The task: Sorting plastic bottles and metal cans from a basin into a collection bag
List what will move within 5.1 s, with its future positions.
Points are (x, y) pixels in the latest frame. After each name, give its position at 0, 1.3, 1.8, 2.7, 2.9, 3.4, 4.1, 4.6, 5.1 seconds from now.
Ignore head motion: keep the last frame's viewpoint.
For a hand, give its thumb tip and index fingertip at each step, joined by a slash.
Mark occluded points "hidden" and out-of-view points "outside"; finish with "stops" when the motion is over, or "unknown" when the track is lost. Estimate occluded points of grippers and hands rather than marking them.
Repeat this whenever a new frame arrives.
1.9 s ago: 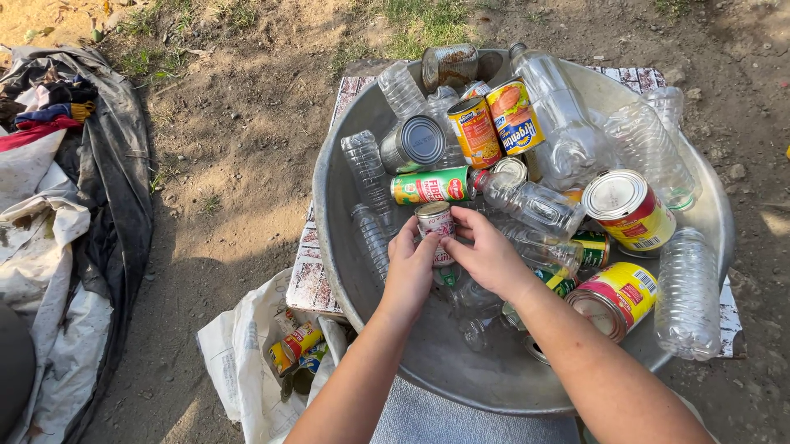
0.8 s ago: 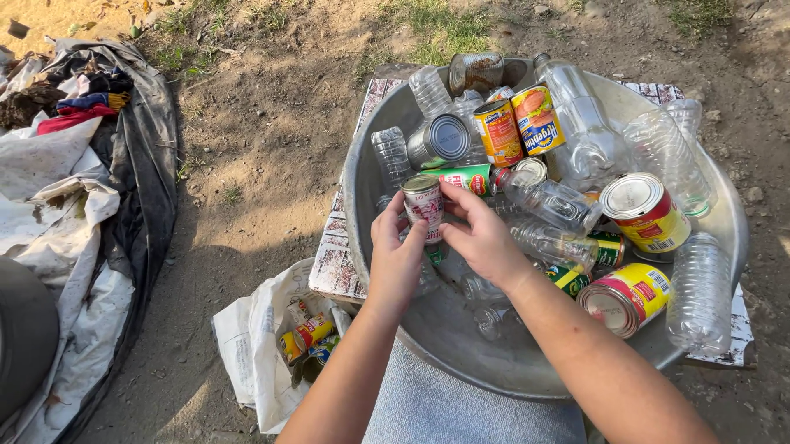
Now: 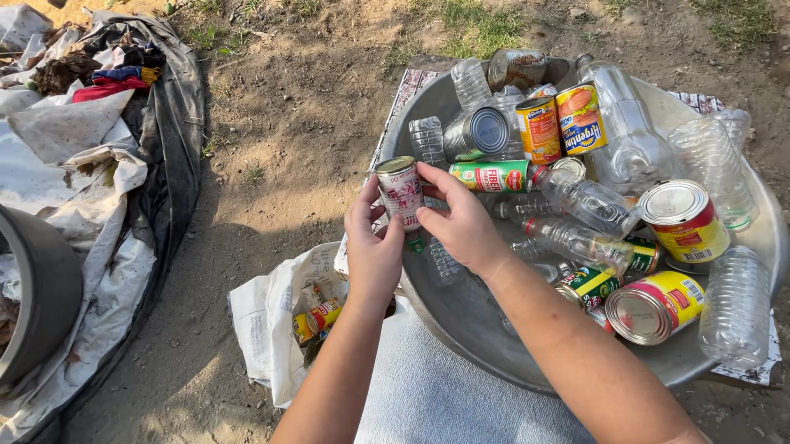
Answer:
small pink and white labeled tin can: (401, 194) (323, 248) (314, 273) (329, 300) (331, 303) (331, 305) (328, 308) (325, 291) (325, 291)
left hand: (400, 218)/(372, 177) (310, 271)/(279, 241) (300, 293)/(273, 265) (321, 314)/(300, 286) (323, 315)/(306, 287) (323, 316)/(306, 289) (320, 321)/(304, 299) (321, 322)/(308, 302) (312, 318)/(307, 298)
right hand: (415, 215)/(415, 164) (322, 262)/(317, 221) (311, 282)/(308, 247) (328, 304)/(323, 274) (331, 306)/(324, 276) (331, 308)/(325, 280) (328, 311)/(324, 287) (329, 314)/(321, 292) (325, 316)/(318, 298)

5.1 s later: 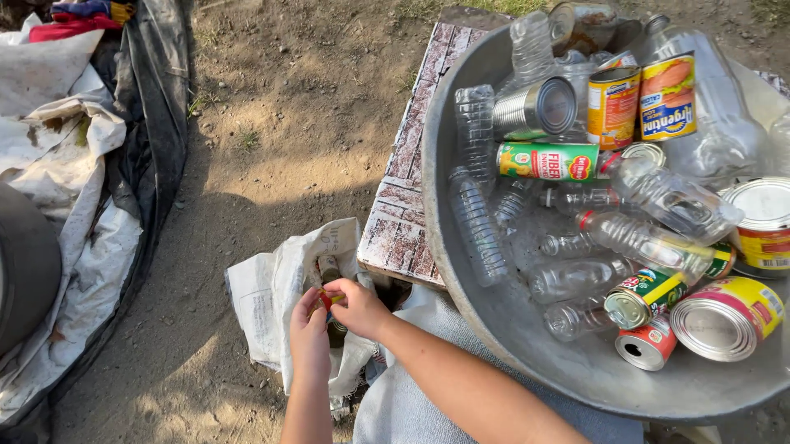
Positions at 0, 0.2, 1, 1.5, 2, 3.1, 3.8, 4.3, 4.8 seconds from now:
clear ribbed plastic bottle: (478, 227) (478, 227) (463, 207) (456, 201) (457, 201) (466, 198) (478, 195) (489, 191) (517, 189)
left hand: (322, 311)/(315, 288) (309, 298)/(312, 274) (488, 235)/(461, 202) (475, 227)/(445, 196) (471, 229)/(443, 195) (475, 228)/(454, 191) (488, 226)/(469, 184) (498, 224)/(479, 179) (524, 223)/(505, 173)
right hand: (336, 309)/(328, 288) (331, 328)/(321, 300) (483, 220)/(488, 193) (478, 216)/(478, 192) (472, 220)/(470, 195) (480, 221)/(476, 197) (490, 215)/(487, 189) (502, 210)/(502, 183) (529, 210)/(528, 180)

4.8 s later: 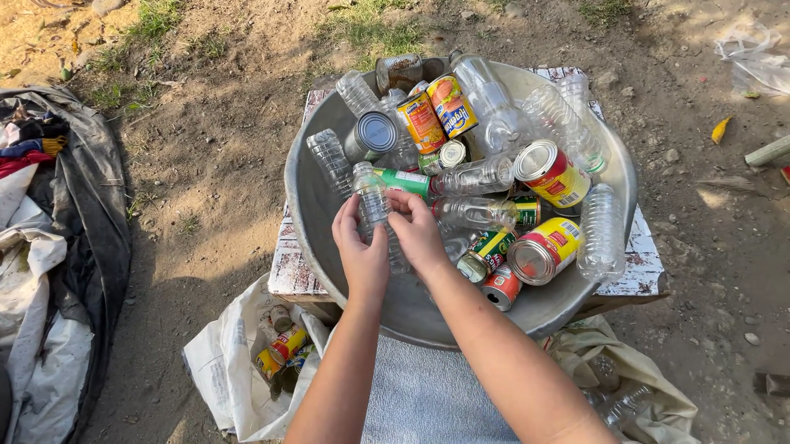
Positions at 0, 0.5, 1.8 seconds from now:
clear ribbed plastic bottle: (373, 203) (396, 198) (456, 201)
left hand: (383, 227)/(357, 194) (404, 225)/(378, 186) (462, 238)/(441, 193)
right hand: (386, 217)/(383, 195) (409, 213)/(409, 187) (473, 223)/(473, 195)

